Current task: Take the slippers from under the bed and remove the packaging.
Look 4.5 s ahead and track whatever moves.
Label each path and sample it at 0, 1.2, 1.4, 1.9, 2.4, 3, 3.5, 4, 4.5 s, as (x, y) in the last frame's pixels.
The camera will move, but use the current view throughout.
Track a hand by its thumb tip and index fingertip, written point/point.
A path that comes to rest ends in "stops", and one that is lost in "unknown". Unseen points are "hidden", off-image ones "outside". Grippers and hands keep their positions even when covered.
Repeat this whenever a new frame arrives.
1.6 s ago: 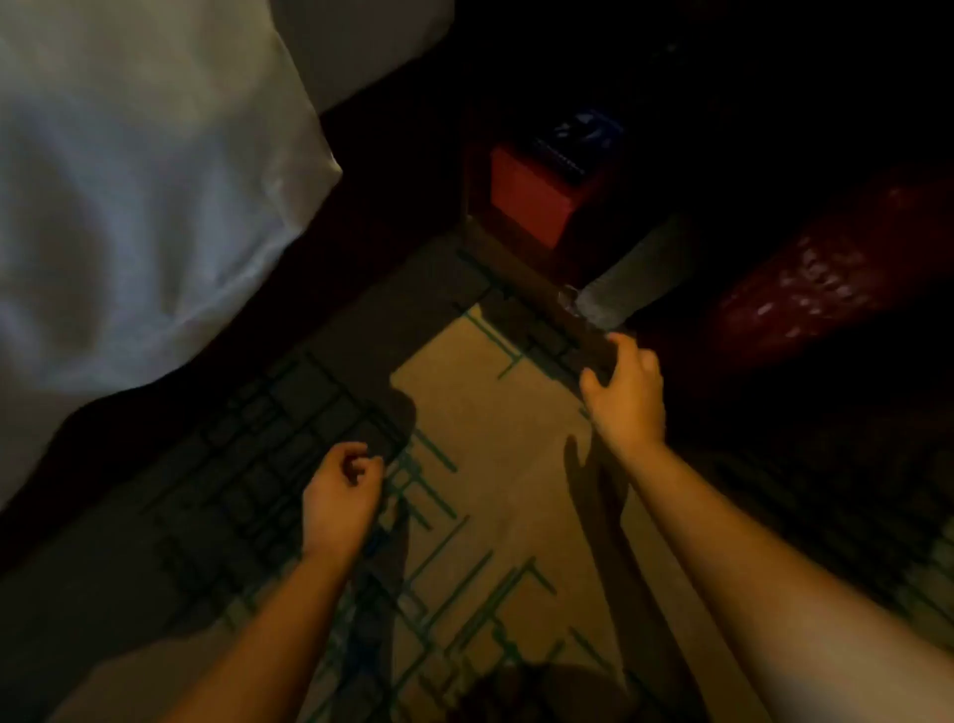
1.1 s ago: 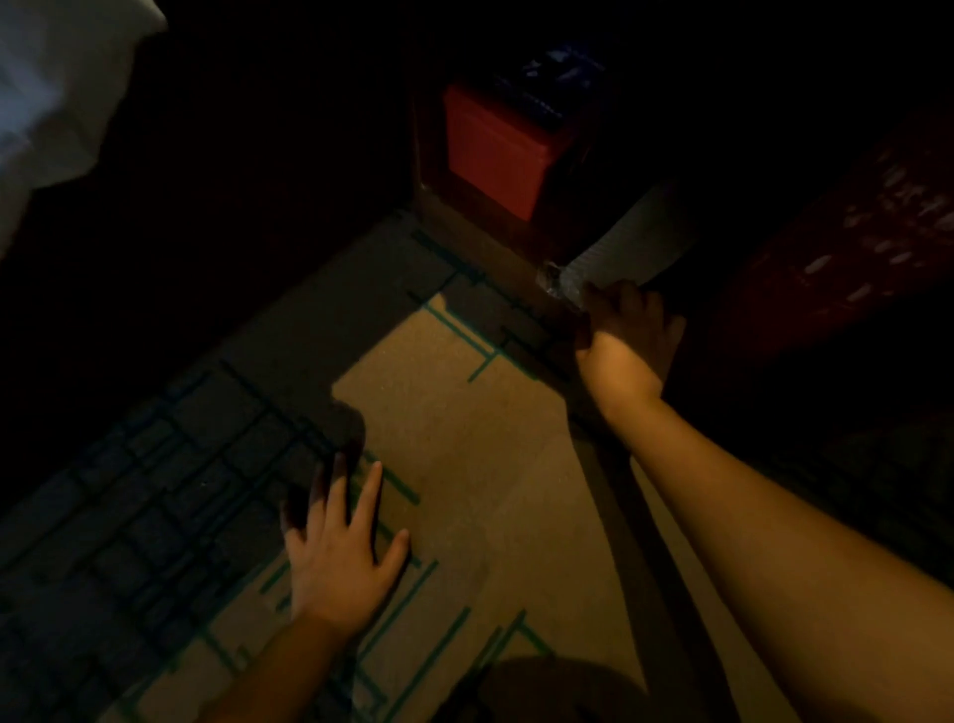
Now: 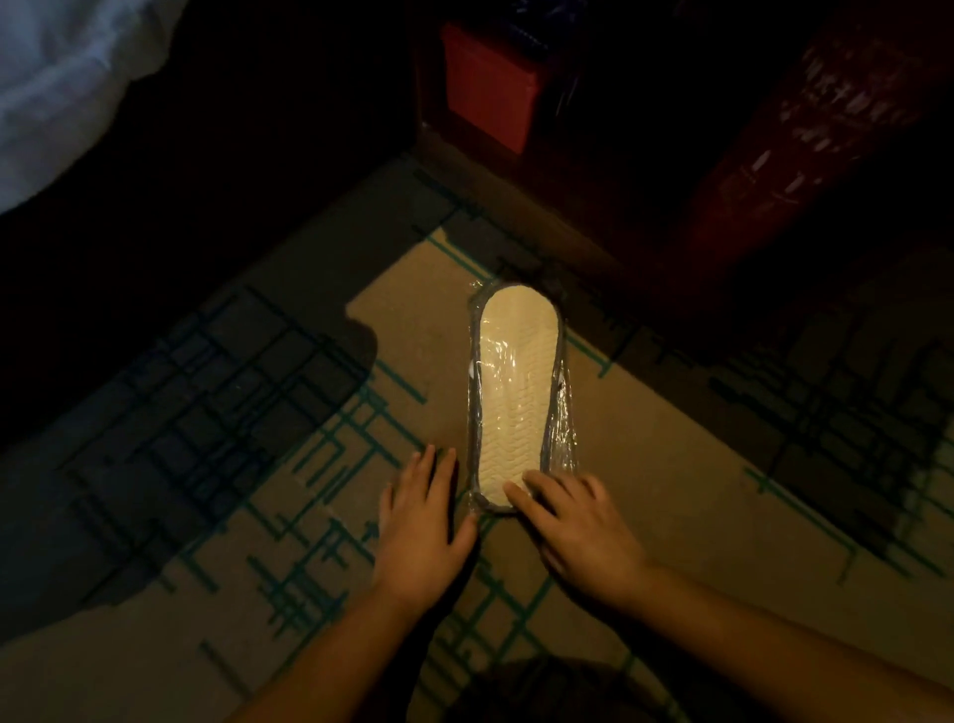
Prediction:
white slipper with grey trim: (516, 397) (507, 419) (506, 426) (491, 429) (478, 425) (476, 435) (506, 442) (482, 484) (437, 518)
white slipper with grey trim: (516, 401) (507, 423) (507, 430) (488, 434) (475, 429) (473, 439) (503, 447) (482, 488) (438, 523)
clear plastic wrapper: (520, 397) (509, 430) (509, 440) (498, 442) (485, 431) (434, 365) (467, 342) (483, 371) (423, 397)
left hand: (477, 507)/(450, 442) (454, 654)/(464, 597) (451, 649)/(470, 584) (494, 556)/(513, 488) (480, 490)/(488, 503) (457, 436)/(453, 435) (474, 445)/(472, 461) (449, 551)/(456, 523) (413, 598)/(418, 560)
right hand: (542, 548)/(513, 486) (509, 490)/(485, 435) (527, 540)/(506, 478) (595, 554)/(586, 546) (539, 522)/(538, 509) (542, 518)/(561, 502) (553, 533)/(557, 515) (519, 427)/(528, 429) (492, 314)/(497, 308)

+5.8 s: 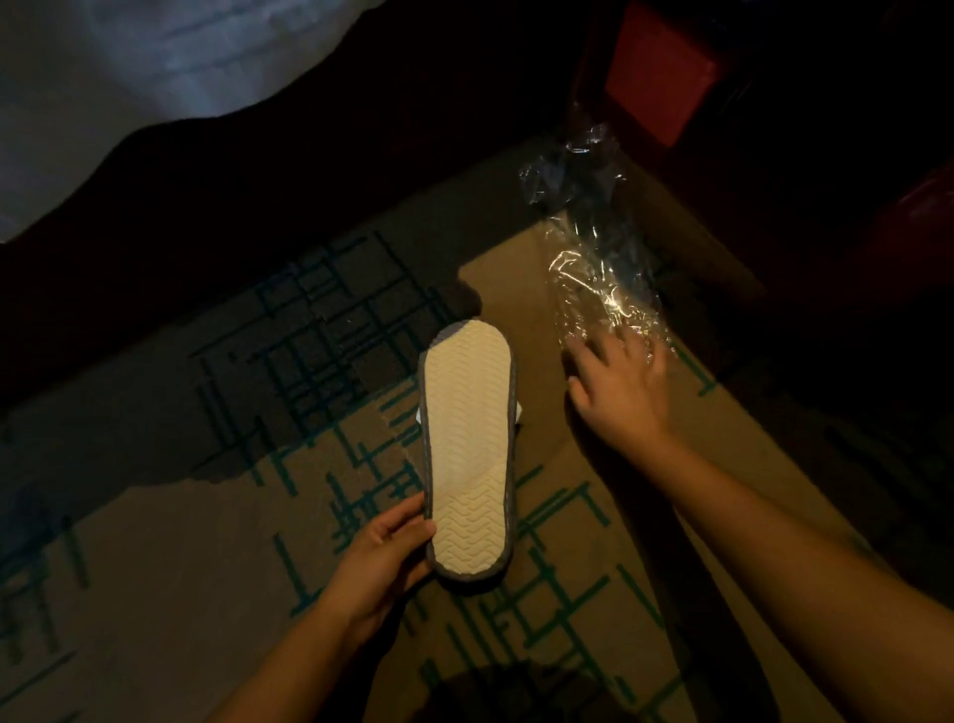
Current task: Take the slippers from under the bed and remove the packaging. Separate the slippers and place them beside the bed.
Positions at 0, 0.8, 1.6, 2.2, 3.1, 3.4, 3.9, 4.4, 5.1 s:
white slipper with grey trim: (468, 447) (473, 422) (482, 436) (520, 415) (486, 485) (463, 423) (478, 425) (446, 397) (436, 415)
white slipper with grey trim: (468, 452) (472, 427) (457, 440) (446, 407) (508, 555) (540, 455) (535, 399) (533, 378) (531, 376)
clear plastic wrapper: (596, 250) (614, 287) stops
left hand: (438, 526)/(446, 494) (447, 502)/(453, 473) (463, 453)/(452, 428) (463, 461)/(470, 445) (451, 502)/(456, 491) (452, 461)/(460, 447) (460, 467)/(472, 450) (434, 485)/(438, 458) (446, 554)/(447, 488)
right hand: (572, 377)/(575, 330) (603, 389)/(613, 355) (489, 482)/(484, 450) (551, 454)/(537, 447) (519, 404)/(494, 401) (522, 409)/(554, 348) (516, 451)/(552, 399) (575, 435)/(578, 389) (592, 427)/(596, 375)

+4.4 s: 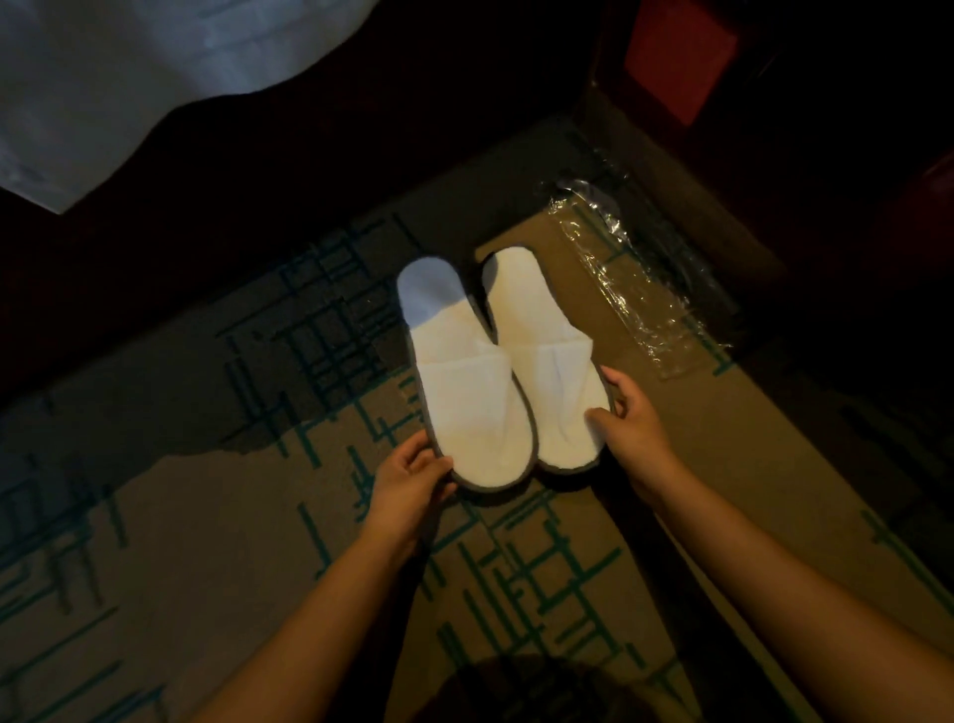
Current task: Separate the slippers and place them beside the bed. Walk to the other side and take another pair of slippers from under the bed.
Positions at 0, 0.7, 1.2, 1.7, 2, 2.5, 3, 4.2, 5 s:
white slipper with grey trim: (464, 373) (455, 390) (454, 377) (435, 320) (430, 308) (427, 298) stops
white slipper with grey trim: (549, 358) (546, 356) (543, 343) (507, 274) (499, 261) (495, 251) (495, 252) (490, 245) (490, 245)
left hand: (451, 459)/(455, 433) (462, 525)/(463, 463) (490, 484)/(487, 431) (486, 411)/(478, 354) (481, 393)/(472, 337) (478, 380)/(467, 325) (481, 381)/(468, 324) unknown
right hand: (590, 411)/(592, 367) (606, 405)/(611, 354) (558, 434)/(542, 386) (530, 360)/(513, 317) (526, 345)/(508, 304) (523, 331)/(504, 289) (525, 332)/(505, 291) unknown

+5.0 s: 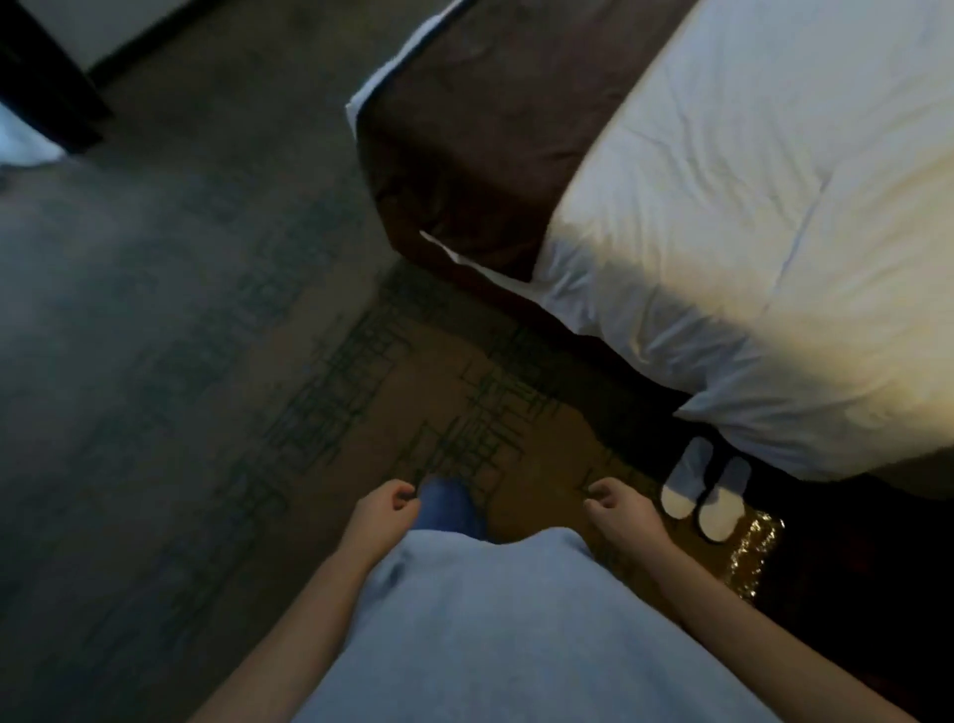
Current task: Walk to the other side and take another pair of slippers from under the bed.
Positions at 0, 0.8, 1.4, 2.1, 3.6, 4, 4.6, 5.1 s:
left hand: (416, 505)/(417, 495) (140, 397)/(152, 396) (104, 302)/(114, 305) (90, 89)/(103, 100) outside outside outside outside
right hand: (585, 499)/(591, 487) (348, 408)/(358, 403) (225, 203)/(235, 207) (232, 110)/(239, 116) outside outside outside outside

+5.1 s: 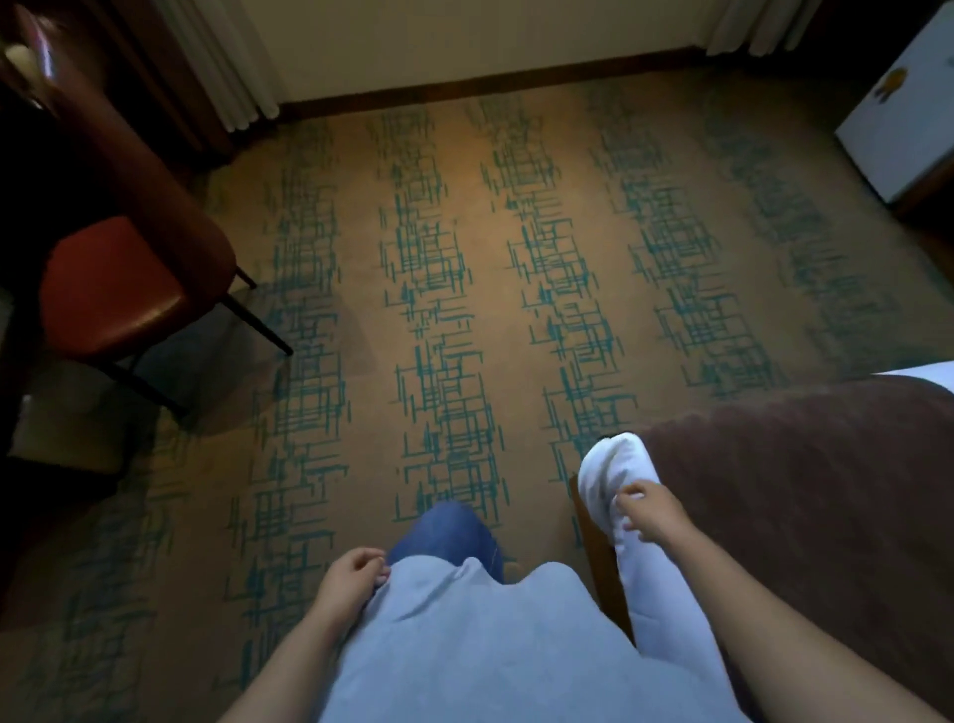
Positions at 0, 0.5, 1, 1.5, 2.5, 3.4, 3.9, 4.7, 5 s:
left hand: (371, 568)/(382, 565) (438, 292)/(444, 292) (587, 166)/(592, 173) (686, 123)/(692, 119) (950, 112)/outside outside outside (920, 309)/(933, 295) (920, 309)/(928, 297)
right hand: (623, 502)/(610, 509) (621, 395)/(615, 388) (675, 305)/(667, 309) (815, 202)/(811, 213) outside outside outside outside outside

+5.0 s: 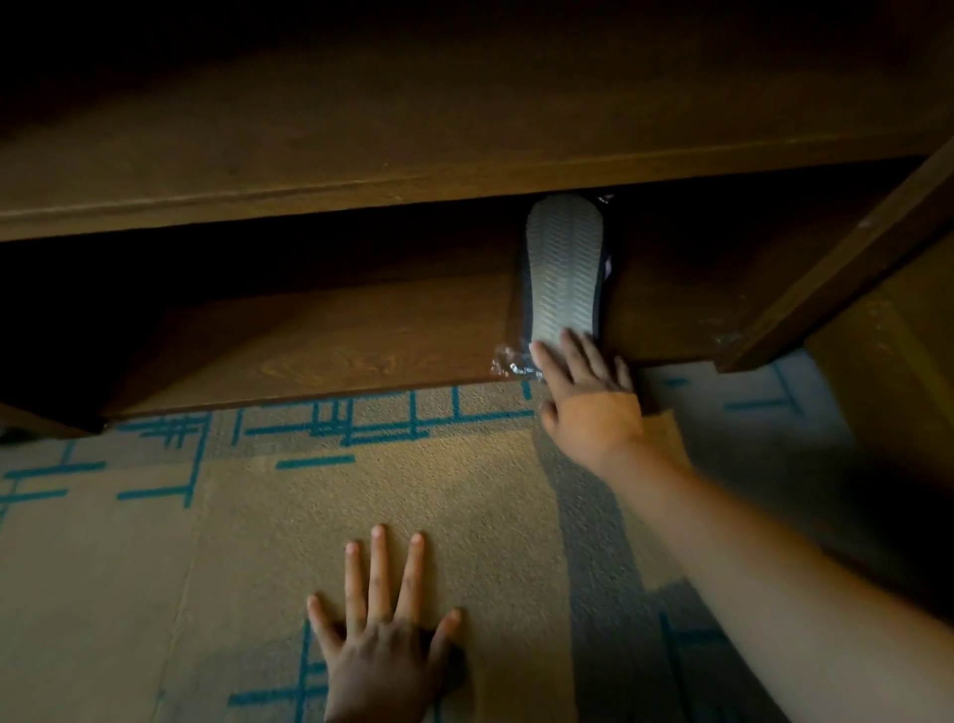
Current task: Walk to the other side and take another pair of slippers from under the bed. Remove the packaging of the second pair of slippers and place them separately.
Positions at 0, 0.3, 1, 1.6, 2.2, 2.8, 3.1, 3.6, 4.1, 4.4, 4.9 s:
stacked pair of white slippers: (565, 283) (585, 445) (626, 628) (608, 644) (615, 590) (585, 617) (556, 640) (558, 684) (580, 678) (583, 687) outside
clear plastic wrapper: (562, 288) (579, 448) (621, 625) (605, 641) (622, 625) (581, 634) (554, 653) (547, 682) (436, 553) (428, 546) (509, 504)
left hand: (466, 610)/(414, 527) (458, 626)/(408, 537) outside/(554, 682) outside/(521, 682) outside (481, 705)/(491, 695) outside/(534, 705) outside/(591, 719) (477, 621)/(485, 608) (506, 646)/(494, 624) (564, 698)/(565, 683)
right hand: (542, 395)/(538, 332) (545, 646)/(550, 550) (654, 686)/(672, 608) (632, 698)/(638, 677) (643, 653)/(629, 621) (630, 653)/(638, 647) (672, 704)/(682, 693) outside outside/(713, 717) outside/(740, 700) (658, 720)/(666, 638)

